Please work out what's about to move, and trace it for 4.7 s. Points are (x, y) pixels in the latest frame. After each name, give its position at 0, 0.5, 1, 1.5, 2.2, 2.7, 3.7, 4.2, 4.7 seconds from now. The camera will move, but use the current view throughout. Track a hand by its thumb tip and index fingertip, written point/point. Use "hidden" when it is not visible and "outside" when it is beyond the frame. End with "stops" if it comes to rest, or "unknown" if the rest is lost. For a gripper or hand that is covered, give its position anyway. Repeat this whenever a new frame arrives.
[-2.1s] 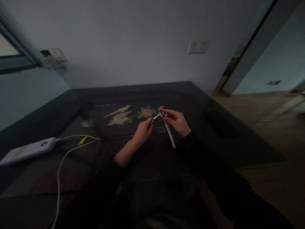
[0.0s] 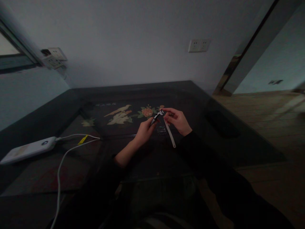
small dark razor head: (163, 113) (163, 113) (163, 113) (163, 116) (161, 114) (161, 114) (162, 112) (152, 106) (160, 112)
left hand: (157, 122)/(159, 122) (157, 123)/(159, 124) (157, 124)/(159, 124) (154, 124)/(157, 123) (156, 123)/(157, 123) (156, 123)/(157, 124) (158, 123)/(158, 124) (156, 118)/(159, 117) (162, 125)/(162, 120)
right hand: (162, 117)/(160, 111) (162, 118)/(161, 112) (162, 118)/(161, 112) (162, 121)/(161, 113) (161, 119)/(159, 112) (161, 118)/(159, 111) (162, 114)/(163, 110) (158, 118)/(159, 120) (156, 120)/(158, 123)

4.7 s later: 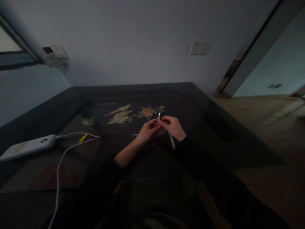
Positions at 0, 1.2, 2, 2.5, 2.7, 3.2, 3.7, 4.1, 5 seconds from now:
silver and black razor handle: (159, 120) (180, 134) (181, 133) (179, 133) stops
small dark razor head: (161, 113) (175, 123) (175, 122) (174, 122) (174, 122) (174, 122) (174, 122) hidden hidden
left hand: (162, 126)/(163, 121) (174, 147)/(176, 145) (173, 146)/(176, 145) (164, 132)/(167, 132) (160, 129)/(163, 128) (161, 131)/(162, 125) (162, 136)/(161, 125) stops
right hand: (157, 121)/(159, 124) (175, 128)/(177, 130) (174, 126)/(178, 129) (174, 127)/(177, 130) (174, 126)/(176, 130) (174, 126)/(176, 129) (174, 125)/(177, 128) (170, 123)/(170, 124) (163, 127)/(162, 127)

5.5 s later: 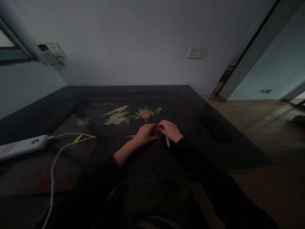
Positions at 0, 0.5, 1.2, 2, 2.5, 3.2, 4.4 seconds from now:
thin razor blade: hidden hidden hidden (157, 129) (159, 122) (158, 124) (157, 127)
left hand: (156, 138)/(158, 126) (156, 138)/(158, 127) (157, 137)/(158, 126) (157, 133)/(157, 131) (158, 126)/(156, 127) (157, 126)/(156, 125) (158, 128)/(155, 126)
right hand: (160, 129)/(159, 129) (159, 129)/(158, 130) (158, 127)/(158, 128) (157, 130)/(159, 132) (161, 122)/(161, 122) (158, 122)/(160, 123) (157, 126)/(158, 127)

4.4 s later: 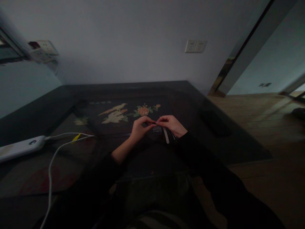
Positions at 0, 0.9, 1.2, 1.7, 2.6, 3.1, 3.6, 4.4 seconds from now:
left hand: (156, 125)/(154, 123) (157, 135)/(156, 126) stops
right hand: (155, 123)/(157, 123) (156, 127)/(157, 128) (156, 128)/(156, 128) (156, 128)/(157, 128) (156, 128)/(156, 129) (158, 129)/(157, 130) (159, 131)/(158, 132) (161, 126)/(159, 125)

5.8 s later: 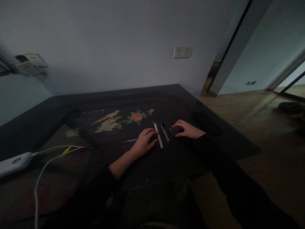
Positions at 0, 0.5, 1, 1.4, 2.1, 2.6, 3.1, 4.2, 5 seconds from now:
left hand: (157, 140)/(160, 135) (156, 140)/(158, 135) (153, 146)/(152, 146) (140, 172)/(134, 175) (142, 172)/(138, 176) stops
right hand: (176, 136)/(172, 129) (175, 135)/(171, 128) (172, 127)/(174, 125) (146, 175)/(153, 174) (145, 173)/(151, 172) stops

